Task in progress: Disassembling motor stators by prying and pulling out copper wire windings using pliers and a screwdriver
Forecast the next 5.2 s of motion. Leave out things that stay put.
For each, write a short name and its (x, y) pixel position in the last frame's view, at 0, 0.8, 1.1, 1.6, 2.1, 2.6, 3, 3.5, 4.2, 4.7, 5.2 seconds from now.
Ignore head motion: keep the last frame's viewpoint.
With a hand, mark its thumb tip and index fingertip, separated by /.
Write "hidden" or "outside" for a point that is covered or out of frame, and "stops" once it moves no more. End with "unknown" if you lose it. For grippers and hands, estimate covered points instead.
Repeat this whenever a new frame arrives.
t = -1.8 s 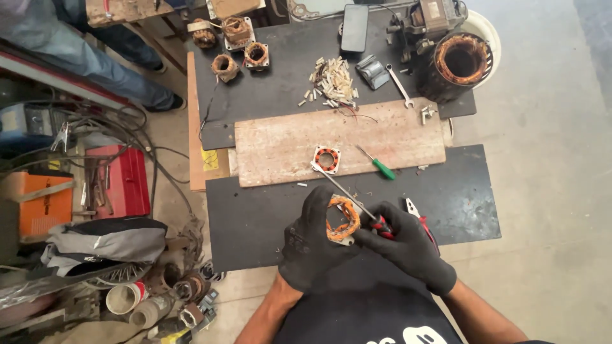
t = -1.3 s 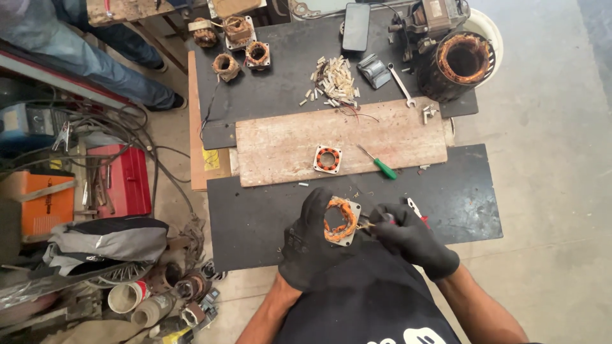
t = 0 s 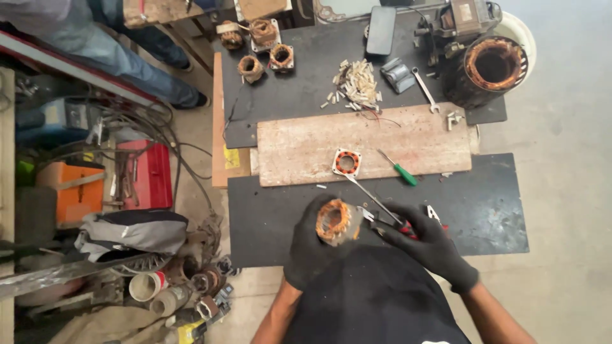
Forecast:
square motor stator with copper windings: (338, 223) (360, 300) (362, 300) (364, 299) (363, 297) (366, 296) (365, 294) (366, 287) (365, 288) (364, 283) (355, 274)
long red-handled screwdriver: (384, 207) (452, 294) (456, 300) (458, 303) (446, 303) (462, 309) (453, 308) (441, 305) (452, 301) (432, 296) (415, 281)
left hand: (354, 238)/(332, 197) (349, 310)/(378, 284) (354, 311)/(379, 282) (358, 313)/(380, 283) (358, 311)/(379, 283) (357, 311)/(381, 281) (357, 309)/(381, 278) (365, 301)/(377, 271) (365, 305)/(378, 272) (364, 300)/(374, 269) (351, 279)/(370, 264)
right hand: (386, 232)/(385, 204) (490, 311)/(464, 293) (496, 316)/(469, 299) (496, 316)/(473, 301) (486, 321)/(459, 303) (506, 331)/(475, 312) (493, 329)/(465, 309) (481, 324)/(455, 304) (490, 323)/(467, 302) (468, 316)/(445, 296) (447, 289)/(422, 279)

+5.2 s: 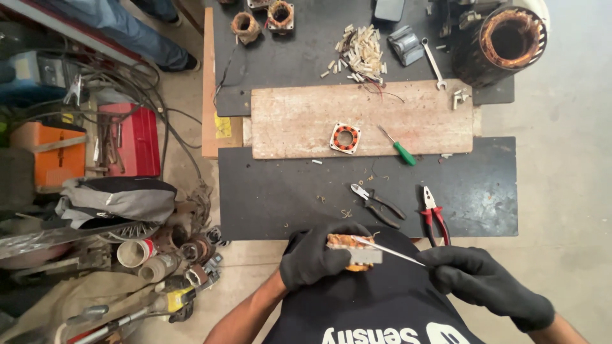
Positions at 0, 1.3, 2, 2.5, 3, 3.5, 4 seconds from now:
square motor stator with copper windings: (354, 252) (359, 185) (378, 214) (399, 205) (421, 226) (438, 219) (433, 209)
long red-handled screwdriver: (413, 261) (409, 193) (383, 174) (427, 176) (436, 185) (471, 191) (439, 182)
left hand: (350, 257)/(370, 243) (373, 196)/(338, 162) (398, 259)/(372, 181) (396, 232)/(387, 208) (408, 230)/(405, 231) (409, 240)/(408, 231) (406, 240)/(401, 220)
right hand: (446, 270)/(420, 259) (418, 195)/(407, 217) (395, 211)/(379, 187) (396, 225)/(403, 182) (428, 235)/(414, 194) (433, 229)/(447, 195) (458, 216)/(414, 196)

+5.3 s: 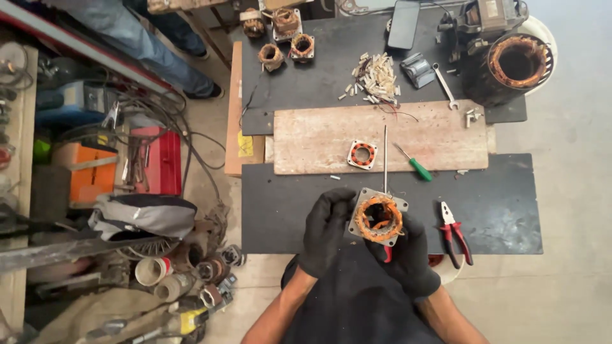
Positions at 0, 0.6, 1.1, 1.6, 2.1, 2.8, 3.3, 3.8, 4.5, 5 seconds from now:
square motor stator with copper windings: (378, 217) (369, 219) (341, 215) (305, 220) (303, 217) (310, 211) (312, 205) (314, 204) (309, 187) (329, 187)
long red-handled screwdriver: (386, 192) (379, 195) (377, 210) (437, 260) (418, 259) (398, 255) (388, 254) (383, 262) (365, 232) (377, 214)
left hand: (344, 202)/(350, 190) (368, 237)/(360, 185) (358, 242)/(348, 187) (310, 206)/(320, 191) (279, 215)/(323, 187) (289, 186)/(325, 181) (290, 191)/(331, 181) (306, 181)/(335, 181) (282, 169)/(322, 160) (307, 161)/(339, 173)
right hand: (400, 213)/(376, 220) (386, 205)/(358, 211) (370, 213)/(358, 200) (462, 284)/(444, 245) (458, 274)/(429, 250) (422, 269)/(400, 251) (415, 274)/(396, 256) (400, 272)/(384, 258) (378, 251)/(373, 238) (399, 233)/(387, 217)

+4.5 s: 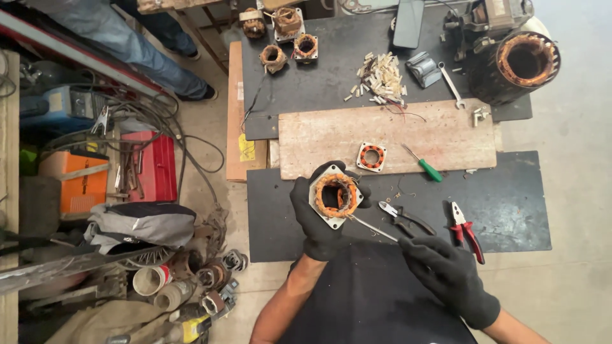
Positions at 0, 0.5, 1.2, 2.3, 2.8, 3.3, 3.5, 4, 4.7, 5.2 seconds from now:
square motor stator with copper windings: (335, 196) (351, 194) (350, 184) (344, 187) (335, 193) (345, 199) (343, 199) (335, 202) (324, 198) (324, 206)
long red-handled screwdriver: (394, 240) (404, 221) (391, 214) (386, 208) (401, 190) (407, 198) stops
left hand: (306, 178)/(347, 167) (327, 167)/(361, 178) (330, 165)/(357, 171) (322, 176)/(340, 163) (316, 176)/(336, 174) (321, 179)/(333, 181) (350, 188)/(356, 185) (321, 189)/(334, 176) (302, 180)/(326, 173) (294, 185)/(316, 179)
right hand: (408, 258)/(404, 247) (430, 239)/(415, 223) (403, 231)/(400, 223) (400, 233)/(396, 223) (406, 201)/(410, 194) (364, 218)/(357, 209) (381, 195)/(377, 199) (383, 206)/(389, 195) (335, 216)/(335, 213) (342, 219)/(340, 215)

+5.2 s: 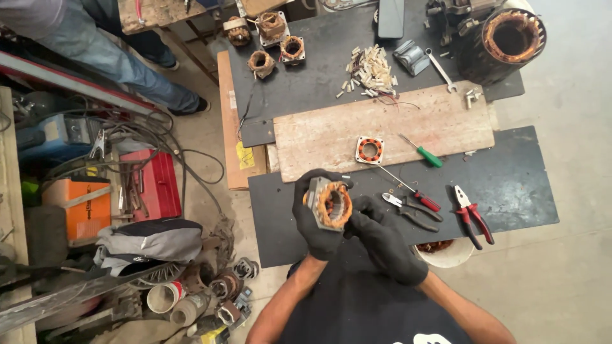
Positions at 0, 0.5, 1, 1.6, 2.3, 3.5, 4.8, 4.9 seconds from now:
square motor stator with copper windings: (329, 204) (394, 233) (413, 213) (372, 225) (348, 220) (356, 222) (339, 197) (340, 197)
left hand: (297, 185)/(318, 178) (385, 237)/(390, 209) (401, 215)/(405, 185) (361, 231)/(367, 199) (348, 234)/(353, 195) (342, 223)/(349, 193) (313, 198)/(326, 173) (311, 197)/(326, 170)
right hand: (348, 214)/(345, 210) (387, 237)/(386, 229) (435, 233)/(422, 187) (383, 224)/(378, 231) (361, 225)/(348, 231) (384, 226)/(384, 226) (375, 223)/(378, 220) (378, 219)/(383, 220)

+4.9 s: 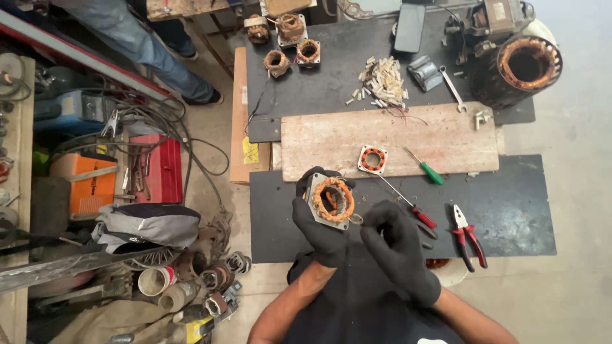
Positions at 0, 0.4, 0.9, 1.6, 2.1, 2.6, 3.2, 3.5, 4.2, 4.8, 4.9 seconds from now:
square motor stator with copper windings: (331, 201) (331, 204) (336, 201) (347, 199) (334, 212) (331, 196) (338, 199) (339, 197) (380, 209) (364, 201) (364, 201)
long red-handled screwdriver: (407, 201) (407, 201) (407, 201) (407, 201) (407, 199) (416, 216) (392, 254) (390, 253) (422, 241) (415, 261) (415, 258)
left hand: (303, 197)/(321, 172) (302, 196)/(319, 174) (296, 193)/(323, 171) (324, 183)/(343, 183) (309, 192)/(328, 189) (303, 180)/(332, 174) (310, 188)/(327, 167) (312, 187)/(327, 168) (350, 189)/(370, 177) (336, 185)/(359, 168) (336, 185)/(358, 168)
right hand: (365, 226)/(369, 228) (349, 212)/(357, 236) (356, 217)/(361, 243) (365, 197)/(371, 229) (415, 211)/(419, 195) (435, 241)/(419, 236) (416, 275)/(402, 260) (414, 273)/(401, 258) (439, 269)/(433, 245) (429, 288)/(428, 266) (432, 287)/(428, 264)

